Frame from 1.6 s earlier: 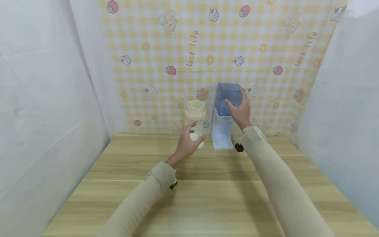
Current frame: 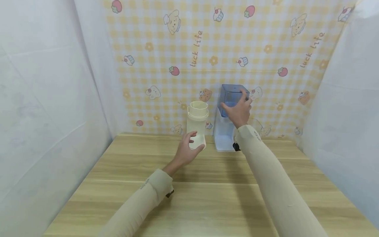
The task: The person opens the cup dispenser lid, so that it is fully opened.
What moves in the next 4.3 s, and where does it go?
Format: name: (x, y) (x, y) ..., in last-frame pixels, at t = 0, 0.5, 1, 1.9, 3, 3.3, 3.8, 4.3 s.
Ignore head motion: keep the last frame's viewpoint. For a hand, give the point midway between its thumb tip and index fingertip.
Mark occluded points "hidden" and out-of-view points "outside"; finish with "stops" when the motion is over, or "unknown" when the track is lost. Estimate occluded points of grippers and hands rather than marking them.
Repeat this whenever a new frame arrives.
light blue cup dispenser base: (227, 127) (227, 128) (226, 130) (225, 133) (224, 138) (224, 140) (223, 142) (221, 144)
translucent blue-gray dispenser lid: (233, 101) (233, 101) (232, 103) (231, 106) (230, 111) (229, 112) (229, 113) (227, 115)
left hand: (199, 139) (196, 137) (200, 140) (201, 142) (199, 145) (199, 146) (196, 146) (193, 146)
right hand: (230, 95) (230, 96) (230, 98) (232, 101) (233, 107) (234, 108) (234, 110) (234, 112)

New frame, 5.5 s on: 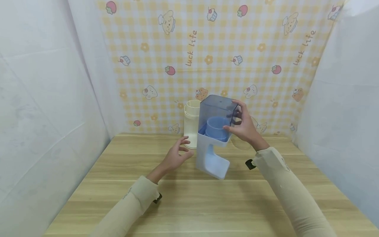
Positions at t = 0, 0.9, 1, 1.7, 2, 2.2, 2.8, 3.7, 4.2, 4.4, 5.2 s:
light blue cup dispenser base: (213, 146) (209, 150) (209, 150) (206, 153) (205, 154) (204, 156) (202, 159) stops
translucent blue-gray dispenser lid: (217, 118) (214, 122) (213, 122) (210, 125) (209, 126) (208, 127) (206, 129) stops
right hand: (228, 113) (224, 116) (224, 117) (220, 118) (219, 119) (217, 120) (216, 121) (212, 125) stops

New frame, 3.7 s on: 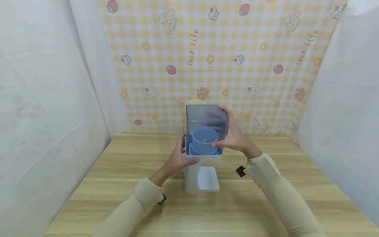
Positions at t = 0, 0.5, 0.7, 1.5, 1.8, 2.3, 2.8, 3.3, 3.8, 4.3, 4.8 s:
translucent blue-gray dispenser lid: (206, 130) (206, 129) (206, 129) (206, 129) (206, 129) (206, 129) (206, 128) (207, 129) (208, 128) (209, 124) (211, 120)
right hand: (213, 125) (212, 124) (212, 124) (212, 126) (214, 124) (214, 122) (215, 118) (216, 118) (217, 118) (220, 115) (225, 112)

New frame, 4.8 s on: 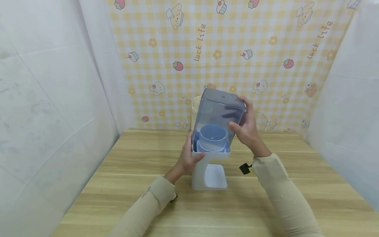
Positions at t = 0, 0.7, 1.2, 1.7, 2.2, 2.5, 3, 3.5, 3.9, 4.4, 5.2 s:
translucent blue-gray dispenser lid: (219, 117) (228, 110) (233, 109) (241, 109) (252, 111) (255, 114) (258, 119) (256, 126) (255, 134) (253, 143) (254, 149)
right hand: (233, 109) (244, 101) (250, 99) (259, 100) (270, 102) (273, 105) (275, 112) (272, 122) (268, 130) (265, 139) (265, 146)

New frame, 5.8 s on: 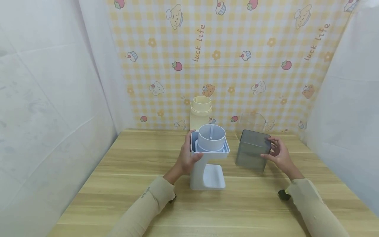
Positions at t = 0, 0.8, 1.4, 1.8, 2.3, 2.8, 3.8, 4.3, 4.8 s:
translucent blue-gray dispenser lid: (253, 150) (256, 151) (261, 149) (262, 148) stops
right hand: (264, 149) (269, 148) (274, 146) (276, 144) (278, 143) (279, 144) (283, 142) (283, 138) (284, 138)

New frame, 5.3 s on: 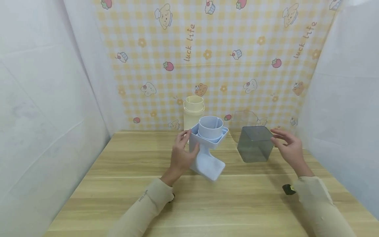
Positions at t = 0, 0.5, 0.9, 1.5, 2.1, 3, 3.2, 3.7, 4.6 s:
light blue cup dispenser base: (208, 147) (209, 145) (211, 144) (214, 142) (216, 141) (220, 135) (219, 134) (219, 130) (220, 125)
left hand: (193, 137) (200, 135) (204, 133) (207, 132) (209, 129) (213, 124) (213, 123) (212, 120) (212, 115)
right hand: (272, 136) (272, 137) (271, 137) (269, 138) (266, 139) (263, 140) stops

